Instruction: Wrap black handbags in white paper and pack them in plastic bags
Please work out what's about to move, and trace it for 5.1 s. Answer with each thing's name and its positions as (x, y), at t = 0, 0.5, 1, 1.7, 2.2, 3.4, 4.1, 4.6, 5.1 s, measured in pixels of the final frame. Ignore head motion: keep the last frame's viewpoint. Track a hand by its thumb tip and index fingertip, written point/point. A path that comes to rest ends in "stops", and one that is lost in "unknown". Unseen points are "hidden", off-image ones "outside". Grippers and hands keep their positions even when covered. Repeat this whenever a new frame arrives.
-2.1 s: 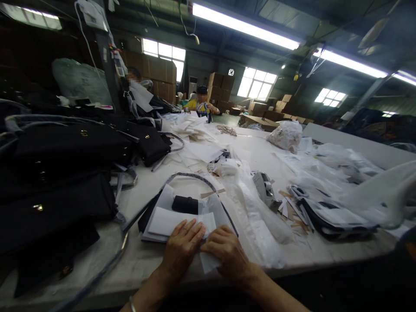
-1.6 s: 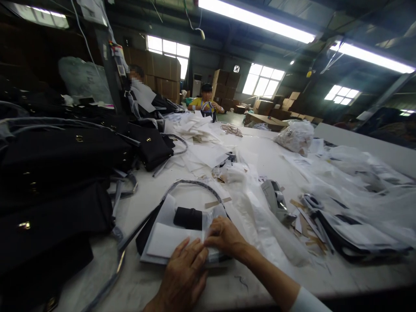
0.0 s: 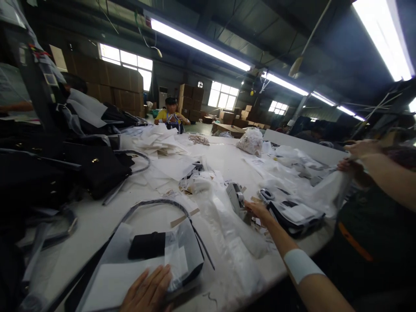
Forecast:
black handbag with white paper padding: (144, 260) (144, 260) (144, 260) (144, 260) (144, 260) (144, 269) (153, 257) (157, 257) (157, 254)
translucent white wrapping strip: (173, 258) (173, 258) (173, 258) (173, 258) (173, 258) (166, 255) (173, 242) (179, 244) (182, 241)
right hand: (244, 201)/(246, 208) (253, 207)/(256, 211) unknown

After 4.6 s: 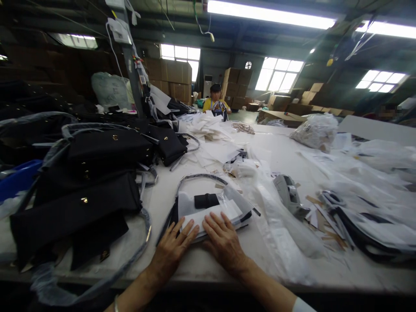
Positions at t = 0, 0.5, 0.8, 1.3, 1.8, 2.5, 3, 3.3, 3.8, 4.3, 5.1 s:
black handbag with white paper padding: (208, 212) (207, 211) (206, 205) (199, 211) (200, 210) (200, 211) (200, 210) (199, 210) (193, 202) (193, 203) hidden
translucent white wrapping strip: (227, 208) (229, 208) (228, 202) (222, 204) (218, 205) (218, 207) (218, 208) (218, 209) (212, 197) (210, 199) hidden
left hand: (183, 239)/(198, 229) (183, 232)/(197, 222) (178, 222)/(194, 209) (171, 229)/(185, 219) (177, 231)/(186, 221) (176, 231)/(186, 221) (176, 231)/(187, 221) (177, 230)/(186, 220) (177, 219)/(183, 214) (175, 224)/(177, 209) unknown
right hand: (207, 235)/(201, 223) (203, 231)/(196, 219) (198, 216)/(194, 208) (200, 226)/(199, 214) (190, 242)/(188, 217) (194, 226)/(188, 218) (192, 226)/(186, 216) (191, 228)/(183, 216) (187, 219)/(179, 211) (181, 212)/(181, 212) (256, 214)/(257, 202)

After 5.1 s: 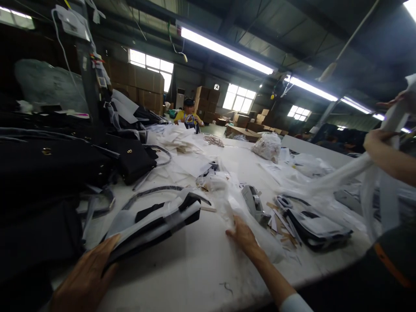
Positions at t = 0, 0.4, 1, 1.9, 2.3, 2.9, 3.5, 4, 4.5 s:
black handbag with white paper padding: hidden hidden (138, 211) (135, 208) (132, 210) (185, 246) (186, 246) (190, 240) (192, 241)
translucent white wrapping strip: hidden hidden (150, 202) (145, 199) (142, 199) (209, 243) (210, 242) (219, 246) (216, 243)
translucent white wrapping strip: (229, 221) (198, 249) (190, 243) (182, 236) (178, 236) (177, 209) (175, 206) (175, 209) (183, 206)
right hand: (230, 230)/(230, 217) (193, 245)/(191, 227) unknown

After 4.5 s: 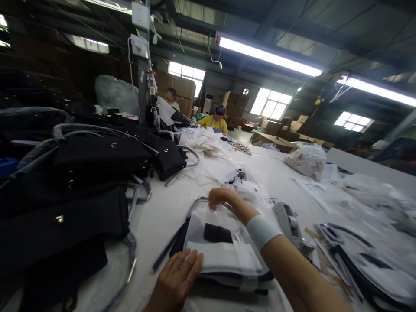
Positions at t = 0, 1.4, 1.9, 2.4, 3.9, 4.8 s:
black handbag with white paper padding: (220, 250) (221, 234) (215, 222) (219, 235) stops
translucent white wrapping strip: (246, 260) (238, 236) (226, 223) (241, 236) (242, 243) (243, 244)
translucent white wrapping strip: (211, 211) (188, 240) (183, 249) (198, 253) (203, 261) (197, 234)
left hand: (190, 274)/(204, 258) (179, 253)/(187, 237) (177, 254)/(180, 236) (188, 256)/(198, 241) (193, 261)/(203, 248) (188, 258)/(203, 252)

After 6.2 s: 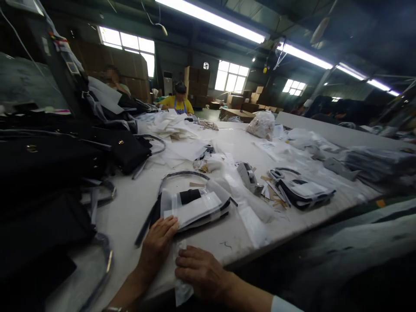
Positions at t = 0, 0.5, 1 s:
translucent white wrapping strip: (181, 264) (181, 252) (181, 215)
left hand: (169, 232)/(180, 225) (169, 233)/(181, 226) (176, 226)/(176, 227)
right hand: (182, 282)/(173, 278) (186, 275)/(178, 278) (174, 214)/(175, 214)

